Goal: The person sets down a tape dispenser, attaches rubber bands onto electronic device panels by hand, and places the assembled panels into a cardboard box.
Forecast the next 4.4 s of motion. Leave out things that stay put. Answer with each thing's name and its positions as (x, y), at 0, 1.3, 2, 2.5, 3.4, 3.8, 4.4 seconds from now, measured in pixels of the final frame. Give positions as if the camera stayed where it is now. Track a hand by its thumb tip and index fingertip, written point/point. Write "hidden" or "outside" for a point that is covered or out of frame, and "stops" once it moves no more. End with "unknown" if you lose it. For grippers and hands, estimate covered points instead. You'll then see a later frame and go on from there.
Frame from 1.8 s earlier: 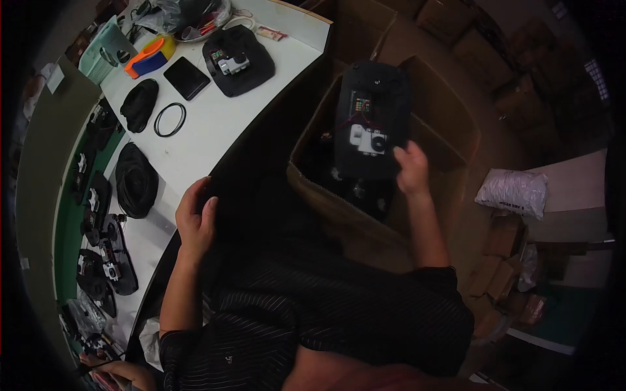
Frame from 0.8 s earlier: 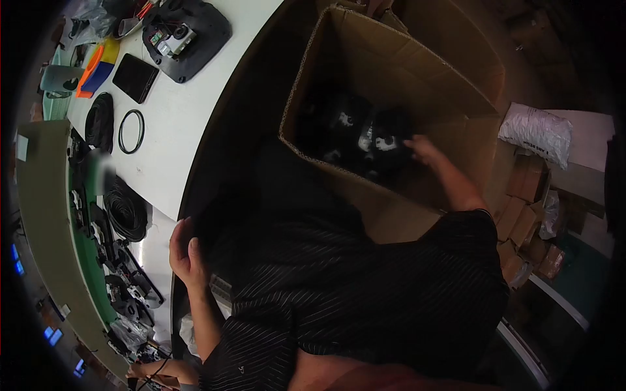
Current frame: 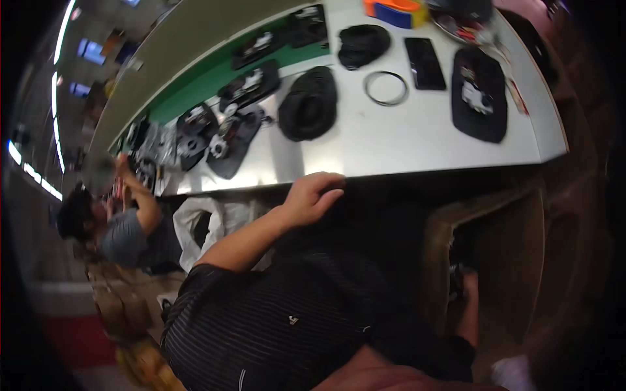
black electronic device panel: (259, 47) (261, 49) (226, 33) (240, 163) (289, 159) (295, 158) (289, 173)
left hand: (339, 194)/(341, 180) (225, 54)/(224, 57) (198, 46)/(199, 47) (204, 118)/(209, 122) (281, 196)/(289, 185) (287, 202)/(294, 187) (279, 208)/(290, 193)
right hand: (462, 268)/(460, 269) (462, 201)/(464, 195) (405, 153)/(405, 145) (286, 179)/(281, 169) (331, 144)/(335, 134) (218, 192)/(214, 177) (389, 102)/(389, 98)

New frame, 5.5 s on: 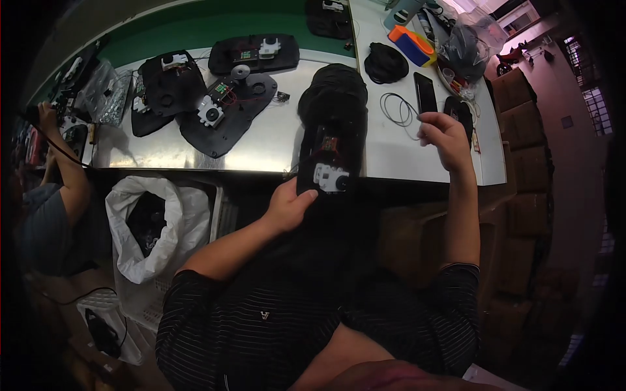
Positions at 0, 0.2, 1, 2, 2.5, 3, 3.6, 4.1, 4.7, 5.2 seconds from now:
black electronic device panel: (331, 154) (332, 154) (327, 159) (323, 158) (322, 160) (323, 162) (343, 160) (360, 177) (403, 208) (452, 262)
thin black rubber band: (400, 109) (392, 112) (345, 158) (335, 167) (337, 171) hidden hidden hidden hidden hidden
left hand: (314, 192)/(320, 181) (316, 192)/(322, 181) (310, 191)/(316, 181) (309, 190)/(315, 184) (310, 191)/(315, 186) (302, 195)/(312, 185) (289, 185)/(282, 169) (329, 197)/(346, 185) (361, 210)/(379, 202) (385, 215)/(395, 198)
right hand: (423, 125)/(418, 118) (402, 128)/(397, 122) (350, 185)/(347, 179) (344, 198)/(340, 188) (340, 206)/(337, 196) (366, 185)/(371, 168) (370, 187)/(364, 179) (383, 202)/(377, 188) (415, 229)/(412, 218) (457, 281)/(455, 274)

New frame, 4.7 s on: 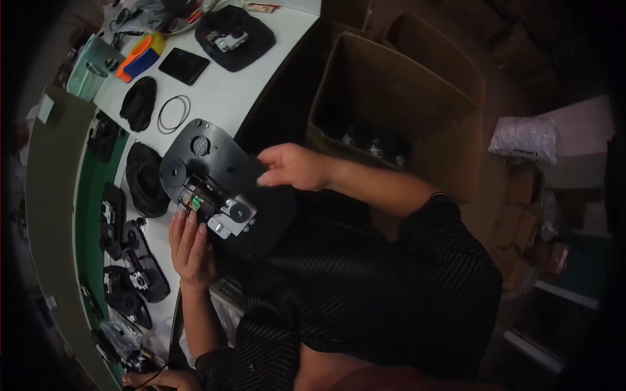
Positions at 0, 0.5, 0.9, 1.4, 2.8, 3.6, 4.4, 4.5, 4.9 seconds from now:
black electronic device panel: (227, 189) (387, 105) (395, 131) (365, 128) hidden hidden hidden hidden hidden
black electronic device panel: (102, 137) (102, 137) (102, 137) (102, 137) (98, 140) (82, 189) (150, 165) (143, 175) (148, 230)
left hand: (206, 241)/(202, 223) (223, 217)/(216, 192) (229, 224)/(219, 207) (230, 228)/(223, 216) (95, 154)/(98, 154) (84, 220)/(82, 208) (128, 312)/(131, 306) (144, 296)/(147, 288) (171, 271)/(163, 253)
right hand: (263, 180)/(250, 176) (416, 112)/(407, 109) (407, 133)/(404, 132) (373, 127)/(374, 128) (307, 140)/(294, 126) (212, 147)/(196, 138) (167, 168)/(154, 173) (159, 181)/(143, 184) (185, 234)/(172, 219)

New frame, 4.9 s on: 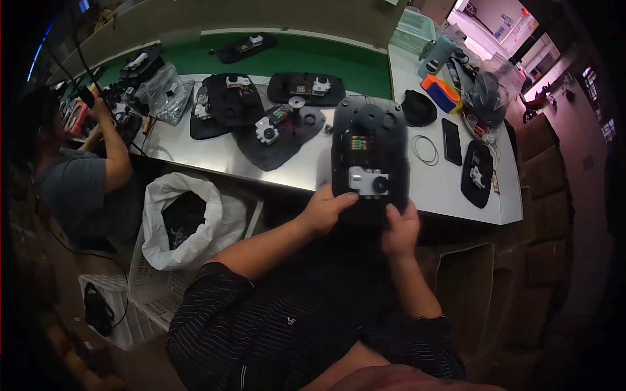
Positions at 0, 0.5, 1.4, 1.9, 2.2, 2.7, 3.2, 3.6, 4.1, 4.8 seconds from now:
black electronic device panel: (370, 161) (368, 167) (357, 189) (369, 204) (363, 203) (352, 200) (347, 194) (349, 191) (351, 177) (354, 177)
thin black rubber band: (424, 150) (424, 150) (424, 150) (424, 150) (424, 150) (424, 150) (428, 146) (423, 152) (412, 149) (374, 170)
left hand: (354, 197)/(366, 185) (342, 207)/(351, 201) (329, 214)/(335, 211) (341, 225)/(347, 221) (335, 230)/(344, 224) (327, 229)/(339, 222) (322, 222)/(334, 214) (323, 221)/(336, 210) (331, 212)/(341, 204) (333, 211)/(335, 207)
right hand: (390, 206)/(394, 189) (424, 173)/(427, 159) (420, 172)/(421, 164) (364, 145)/(364, 136) (369, 124)/(372, 110) (423, 163)/(426, 152) (433, 159)/(432, 157) (437, 157)/(434, 154) (428, 150)/(425, 149) (379, 191)/(378, 185)

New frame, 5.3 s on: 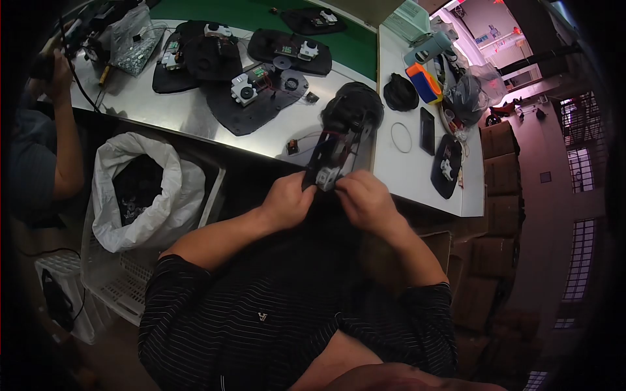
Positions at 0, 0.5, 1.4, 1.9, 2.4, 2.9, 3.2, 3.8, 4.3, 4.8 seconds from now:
black electronic device panel: (338, 152) (327, 144) (318, 143) (376, 176) (439, 277) (383, 291) (376, 284) (372, 279) hidden hidden
black electronic device panel: (313, 21) (313, 21) (313, 21) (313, 21) (313, 21) (313, 21) (313, 21) (313, 21) (313, 21) (364, 42)
thin black rubber band: (358, 154) (342, 159) hidden hidden hidden hidden hidden hidden hidden hidden
left hand: (315, 187)/(318, 183) (312, 184)/(315, 181) (303, 175)/(313, 169) (348, 207)/(359, 196) (379, 223)/(375, 217) (376, 212)/(368, 207) (376, 214)/(369, 207) (369, 214)/(363, 211) (369, 130)/(368, 127) (341, 36)/(337, 36)
right hand: (342, 191)/(341, 184) (336, 201)/(338, 191) (365, 194)/(375, 180) (390, 207)/(385, 206) (443, 294)/(440, 291) (386, 300)/(386, 302) (381, 292)/(379, 294) (364, 287)/(363, 290) (395, 265)/(394, 263) (410, 250)/(410, 247)

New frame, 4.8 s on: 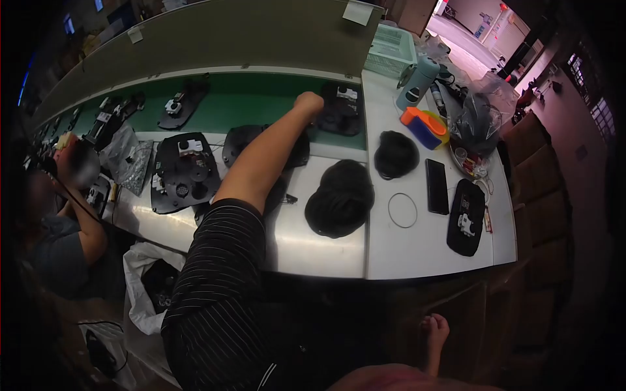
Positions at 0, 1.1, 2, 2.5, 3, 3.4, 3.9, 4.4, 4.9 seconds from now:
black electronic device panel: (339, 108) (333, 208) (334, 305) (324, 286) (315, 279) (325, 286) (315, 282) (317, 277) (319, 273)
thin black rubber band: (402, 210) (402, 210) (402, 210) (402, 210) (402, 210) (402, 210) (401, 206) (417, 207) (394, 224)
left hand: (317, 107)/(314, 106) (310, 232)/(320, 226) (298, 308)/(307, 302) (287, 292)/(293, 292) (286, 285)/(290, 286) (295, 294)/(304, 290) (281, 292)/(295, 286) (287, 287)/(301, 284) (295, 290)/(300, 288)
right hand: (432, 318)/(433, 315) (367, 250)/(360, 237) (372, 279)/(366, 276) (384, 288)/(384, 285) (343, 308)/(344, 301) (277, 240)/(287, 224) (391, 222)/(393, 215) (413, 229)/(410, 224) (402, 252)/(398, 250)

